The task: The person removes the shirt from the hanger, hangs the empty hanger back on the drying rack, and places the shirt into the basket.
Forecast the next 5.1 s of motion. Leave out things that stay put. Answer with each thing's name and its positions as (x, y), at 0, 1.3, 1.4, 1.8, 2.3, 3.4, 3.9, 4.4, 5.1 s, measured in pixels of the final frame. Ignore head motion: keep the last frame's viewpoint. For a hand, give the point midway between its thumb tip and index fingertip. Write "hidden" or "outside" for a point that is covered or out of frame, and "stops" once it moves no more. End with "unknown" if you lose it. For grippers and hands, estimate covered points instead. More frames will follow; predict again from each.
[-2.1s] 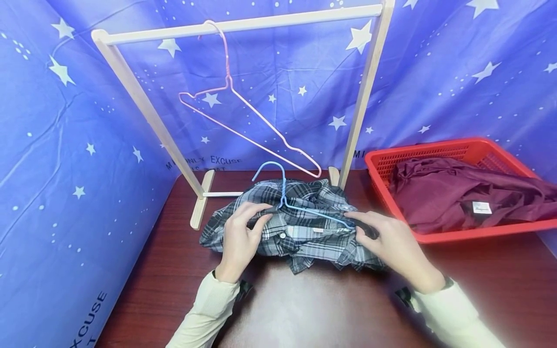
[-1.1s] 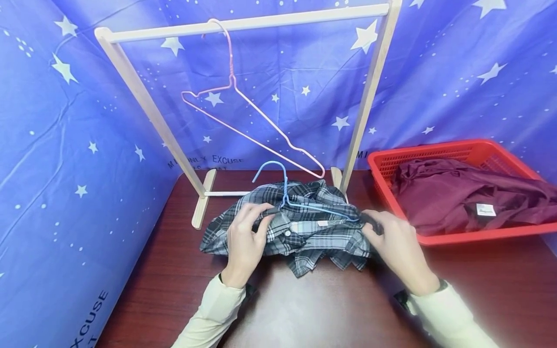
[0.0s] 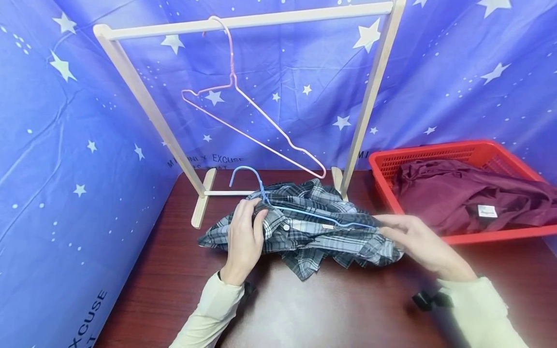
blue wire hanger: (271, 219) (273, 223) (272, 223) (273, 224) (276, 226) (285, 227) (295, 224) (302, 221) (312, 220)
left hand: (271, 205) (270, 208) (270, 208) (272, 210) (277, 213) (278, 218) (276, 221) (272, 222) (267, 223)
right hand: (381, 225) (361, 234) (361, 233) (367, 232) (355, 234) (361, 232) (370, 229) (379, 226) (393, 224)

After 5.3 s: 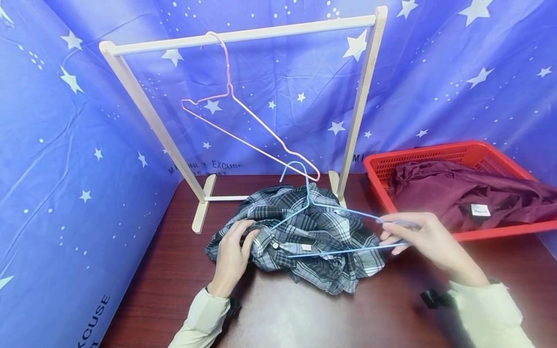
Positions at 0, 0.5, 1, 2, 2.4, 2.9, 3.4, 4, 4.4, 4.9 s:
blue wire hanger: (312, 221) (320, 221) (327, 219) (342, 217) (348, 215) (354, 212) stops
left hand: (264, 227) (262, 228) (261, 229) (261, 233) (261, 234) (260, 234) (251, 227) (206, 181) (171, 161) (178, 154)
right hand: (392, 225) (402, 225) (411, 223) (432, 222) (442, 221) (449, 220) (447, 220) (446, 220) stops

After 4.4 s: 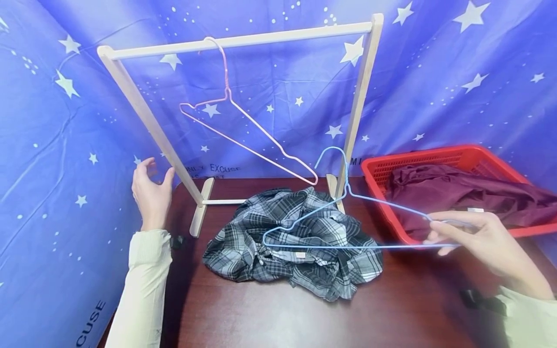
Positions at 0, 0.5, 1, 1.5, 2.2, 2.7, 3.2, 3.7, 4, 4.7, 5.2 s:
blue wire hanger: (349, 214) (347, 214) (348, 211) (358, 192) (372, 144) (359, 122) (342, 105) (320, 107) (311, 116) stops
left hand: (168, 164) (175, 157) (180, 159) stops
right hand: (441, 224) (440, 224) (441, 221) (453, 209) (458, 182) (440, 163) (420, 144) (394, 139) (384, 147) (363, 184) (331, 209)

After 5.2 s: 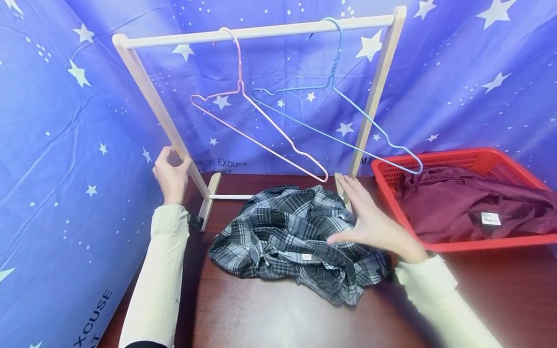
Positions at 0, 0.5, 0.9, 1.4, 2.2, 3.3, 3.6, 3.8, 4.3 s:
black and grey plaid shirt: (301, 244) (301, 244) (300, 243) (298, 245) (296, 249) (303, 228) (313, 220) (320, 217) (339, 209)
right hand: (340, 208) (308, 220) (296, 225) (296, 229) (298, 237) (310, 209) (325, 198) (334, 195) (356, 185)

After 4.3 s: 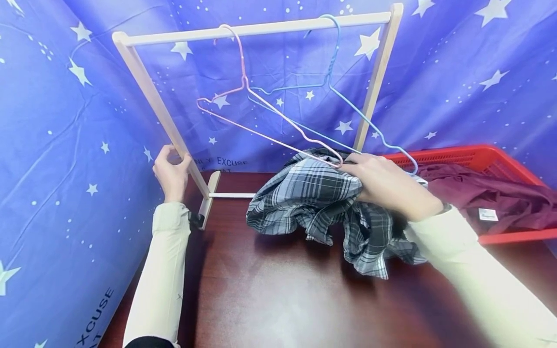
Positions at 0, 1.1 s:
black and grey plaid shirt: (339, 207) (402, 200)
right hand: (355, 183) (415, 176)

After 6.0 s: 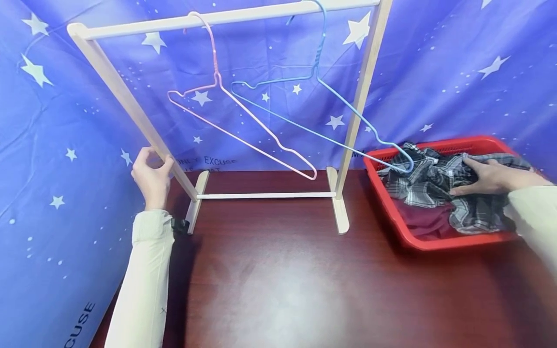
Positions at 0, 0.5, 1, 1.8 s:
left hand: (170, 154) (171, 154) (169, 154) (168, 168)

